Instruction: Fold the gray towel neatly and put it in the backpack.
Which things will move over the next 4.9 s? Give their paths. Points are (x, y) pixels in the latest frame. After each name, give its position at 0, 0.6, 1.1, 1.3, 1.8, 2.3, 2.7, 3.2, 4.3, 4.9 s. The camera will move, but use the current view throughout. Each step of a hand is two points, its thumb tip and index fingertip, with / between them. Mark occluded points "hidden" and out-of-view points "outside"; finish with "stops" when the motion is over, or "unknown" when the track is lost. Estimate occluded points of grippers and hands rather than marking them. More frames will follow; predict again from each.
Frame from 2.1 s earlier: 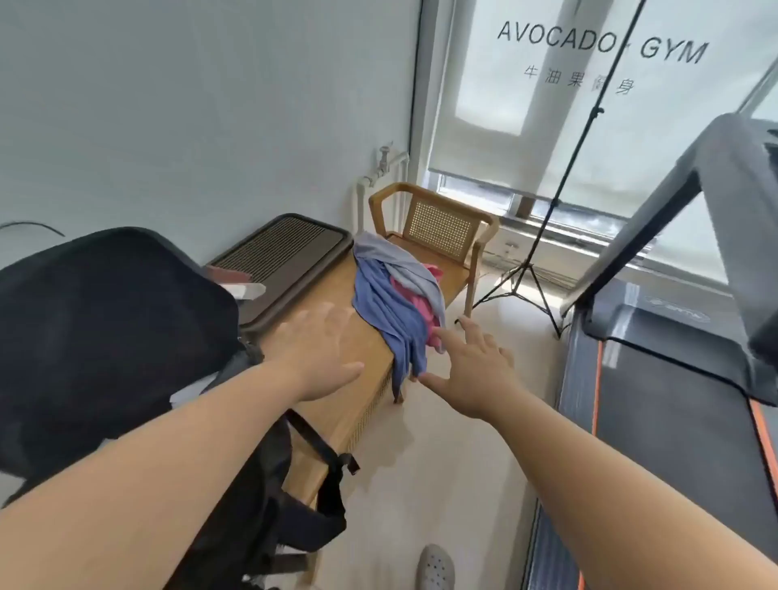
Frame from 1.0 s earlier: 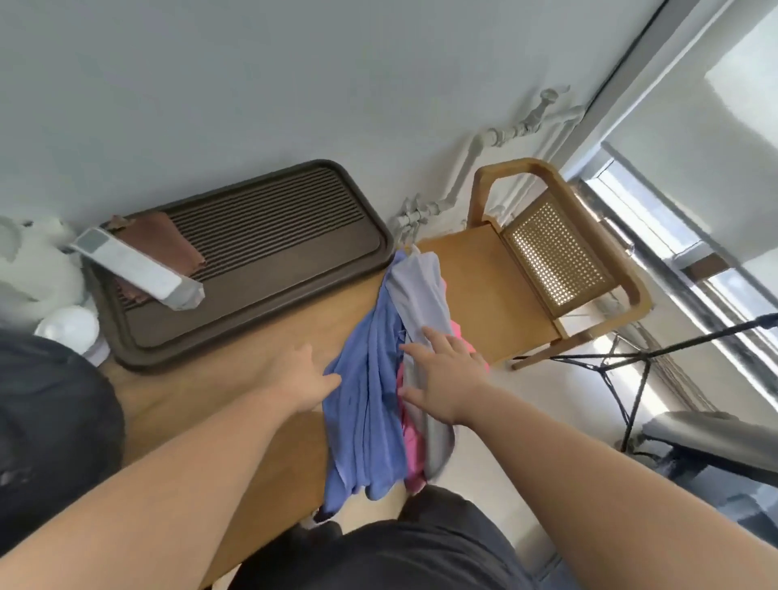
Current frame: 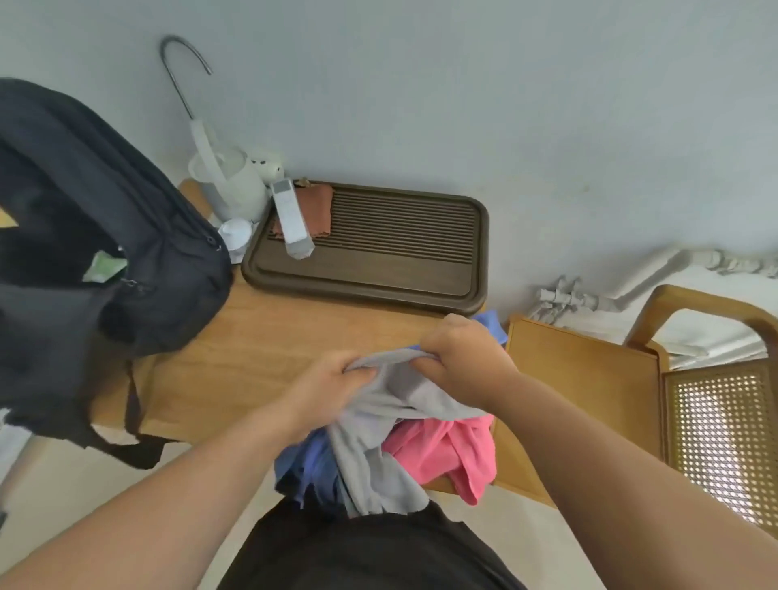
gray towel: (379, 414) (262, 356) (264, 437) (293, 412) (330, 392) (326, 381) (325, 386) (327, 381) (299, 371) (279, 380)
left hand: (377, 370)/(364, 387) (188, 314)/(191, 318) (209, 371)/(188, 379) (259, 343)/(241, 353) (297, 294)/(287, 306) (309, 385)/(305, 344) (265, 404)/(265, 364) (200, 396)/(190, 412) (190, 294)/(195, 297) (160, 420)/(157, 405)
right hand: (412, 355)/(439, 364) (364, 338)/(364, 353) (344, 387)/(327, 400) (385, 357)/(374, 365) (419, 308)/(419, 321) (365, 371)/(389, 349) (357, 440)/(377, 389) (249, 441)/(263, 395) (231, 411)/(234, 421) (127, 402)/(156, 387)

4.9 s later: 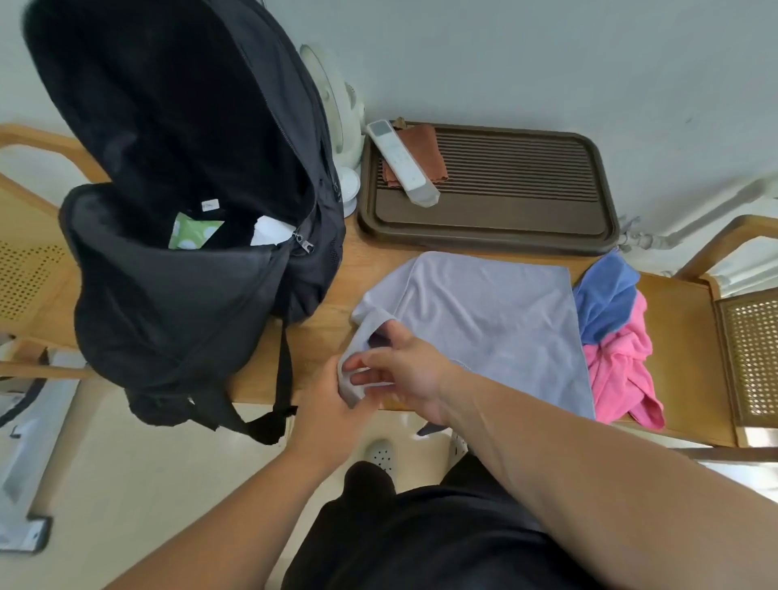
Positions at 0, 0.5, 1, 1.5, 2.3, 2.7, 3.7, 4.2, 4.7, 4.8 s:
gray towel: (474, 331) (458, 321) (458, 330) (438, 347) (458, 340) (469, 332) (472, 342) (467, 339) (451, 321) (438, 323)
left hand: (378, 383)/(373, 367) (283, 371)/(290, 369) (296, 354)/(292, 381) (299, 358)/(298, 373) (395, 383)/(396, 390) (418, 375)/(417, 384) (492, 412)/(471, 403) (379, 380)/(367, 386) (353, 377)/(345, 387) (335, 374)/(329, 384)
right hand: (353, 367)/(358, 350) (415, 374)/(409, 347) (394, 391)/(387, 377) (384, 281)/(378, 271) (454, 308)/(438, 279) (452, 285)/(440, 248) (513, 313)/(494, 304) (410, 316)/(393, 291) (364, 313)/(356, 278) (348, 312)/(341, 275)

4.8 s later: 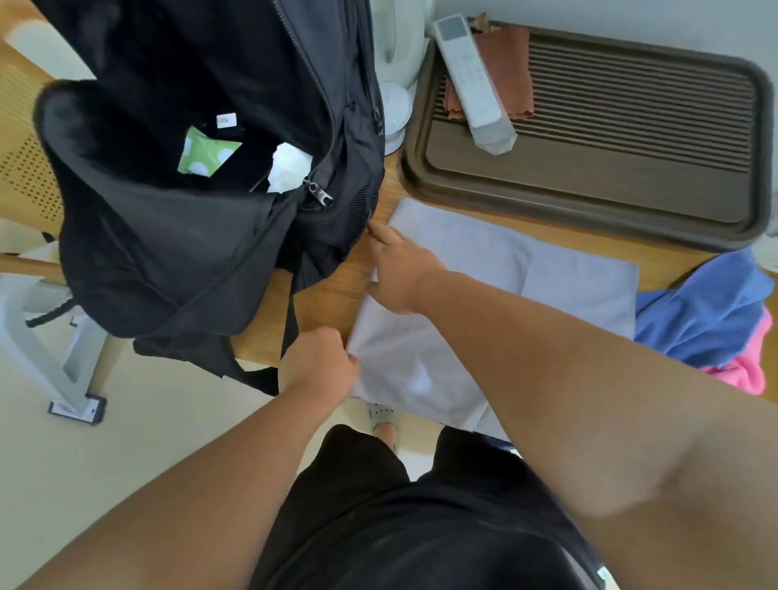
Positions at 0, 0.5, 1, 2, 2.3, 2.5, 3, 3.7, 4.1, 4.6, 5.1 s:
gray towel: (480, 310) (473, 326) (477, 323) (510, 322) (550, 329) (542, 334) (530, 333) (518, 331) (514, 330) (513, 346) (523, 343)
left hand: (348, 348)/(339, 359) (478, 386)/(457, 379) (498, 394)/(469, 384) (555, 410)/(558, 411) (588, 418)/(588, 418) (598, 431)/(609, 433) (614, 426)/(615, 411) (507, 307)/(494, 244) (484, 252)/(476, 229) (473, 245)/(479, 241) (454, 246)/(449, 249)
right hand: (372, 278)/(371, 230) (531, 285)/(549, 260) (517, 271)/(519, 248) (581, 302)/(576, 281) (626, 277)/(631, 236) (631, 305)/(618, 280) (611, 301)/(606, 285) (565, 296)/(572, 258) (594, 262)/(594, 248) (582, 283)/(572, 265) (606, 264)/(617, 264)

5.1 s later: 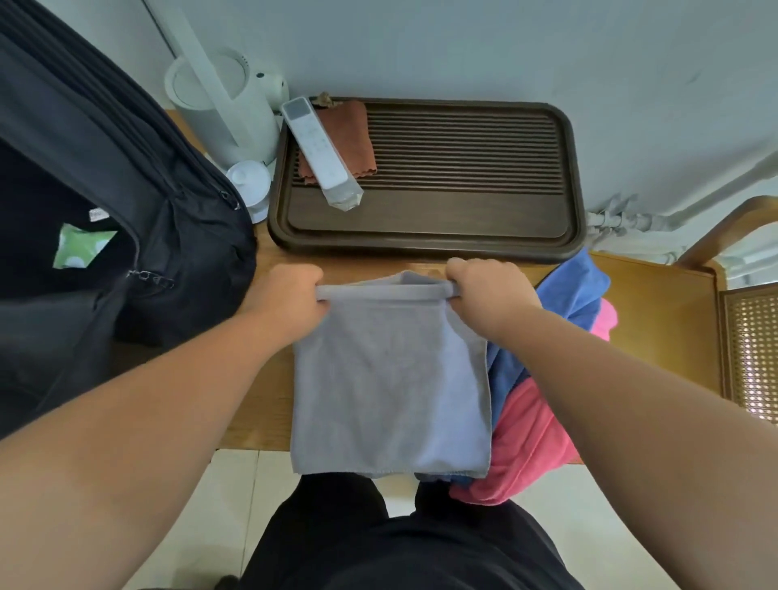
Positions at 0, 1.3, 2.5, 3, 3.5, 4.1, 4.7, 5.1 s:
gray towel: (391, 377) (379, 380) (380, 387) (382, 384) (379, 393) (366, 383) (357, 368) (356, 362)
left hand: (317, 298)/(307, 303) (298, 407)/(288, 396) (337, 413)/(320, 397) (324, 418)/(318, 418) (318, 369)/(313, 357) (296, 332)/(290, 329) (286, 367)/(281, 356) (281, 357)/(273, 336)
right hand: (452, 291)/(459, 290) (440, 412)/(458, 415) (460, 385)/(478, 398) (479, 396)/(492, 415) (446, 354)/(463, 333) (430, 330)/(433, 327) (415, 306)/(422, 289) (337, 390)/(346, 331)

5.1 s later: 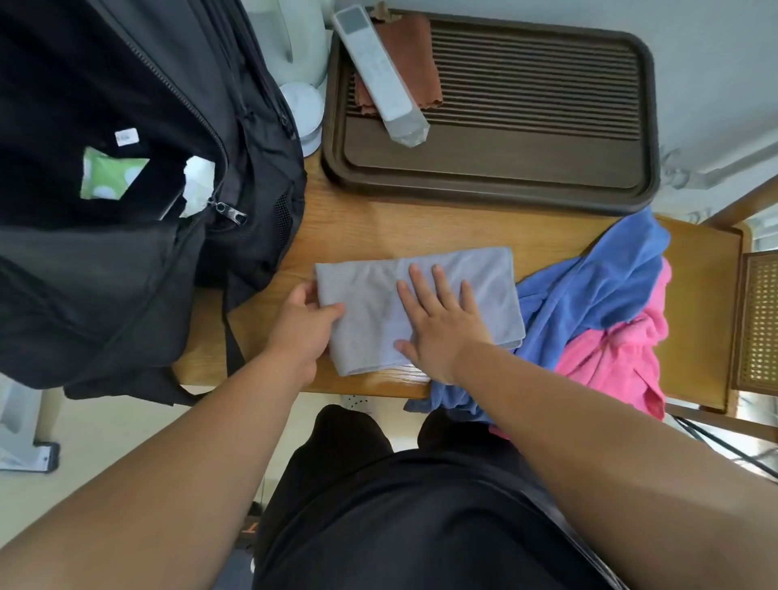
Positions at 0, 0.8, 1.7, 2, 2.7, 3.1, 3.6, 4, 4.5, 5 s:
gray towel: (416, 310) (466, 298) (475, 303) (471, 305) (382, 309) (385, 313) (406, 321) (398, 333) (389, 331) (404, 344)
left hand: (342, 303)/(329, 281) (501, 298)/(490, 272) (483, 331)/(456, 276) (462, 325)/(441, 330) (349, 299)/(339, 251) (381, 312)/(376, 257) (396, 330)/(397, 279) (388, 386)/(388, 321) (385, 372)/(391, 315) (400, 363)/(379, 332)
right hand: (395, 337)/(404, 279) (501, 287)/(503, 264) (491, 293)/(482, 262) (470, 272)/(466, 245) (418, 319)/(435, 304) (406, 308)/(407, 261) (434, 337)/(427, 285) (413, 400)/(421, 329) (399, 328)/(408, 304) (406, 348)/(426, 316)

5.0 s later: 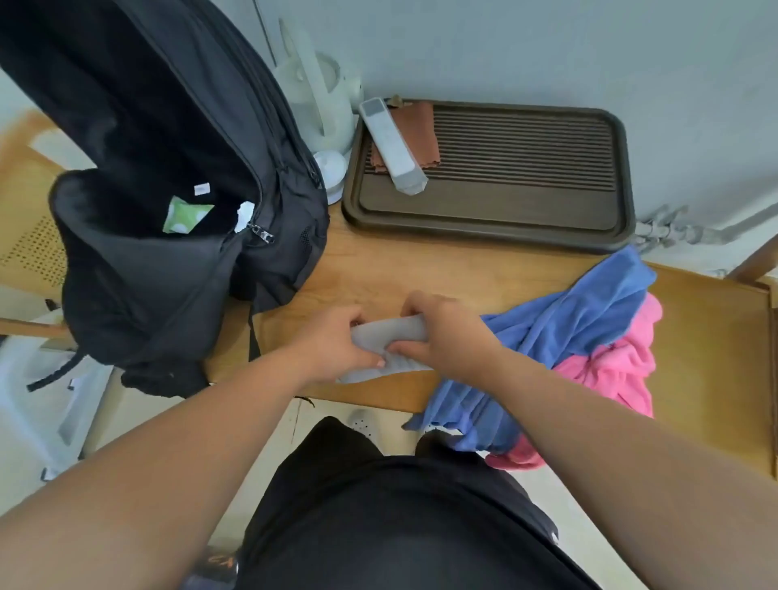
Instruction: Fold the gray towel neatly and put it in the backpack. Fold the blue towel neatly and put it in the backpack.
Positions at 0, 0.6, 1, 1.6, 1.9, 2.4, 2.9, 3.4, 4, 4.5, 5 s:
gray towel: (389, 344) (196, 226) (19, 91) (22, 103) (83, 222) (131, 219) (124, 211) (96, 202) (94, 214) hidden hidden
black backpack: (176, 207) (176, 207) (216, 217) (240, 240) (280, 239) (310, 223) (329, 225) (321, 230) (223, 240) stops
blue towel: (553, 331) (553, 331) (553, 331) (553, 331) (553, 331) (553, 331) (553, 331) (553, 331) (553, 331) (553, 331) (526, 344)
left hand: (386, 361)/(370, 334) (202, 211)/(182, 174) (146, 293)/(163, 248) (90, 301)/(110, 281) (91, 305)/(95, 259) (90, 315)/(90, 255) (82, 296)/(92, 253) (75, 274)/(84, 239) (321, 266)/(335, 232) (488, 345)/(467, 310) (539, 356)/(521, 339)
right hand: (389, 345)/(408, 321) (259, 245)/(288, 216) (118, 125)/(169, 19) (113, 131)/(132, 76) (134, 210)/(150, 174) (156, 203)/(180, 193) (174, 283)/(151, 246) (145, 258)/(136, 228) (381, 271)/(392, 263) (542, 361)/(590, 313) (548, 381)/(578, 329)

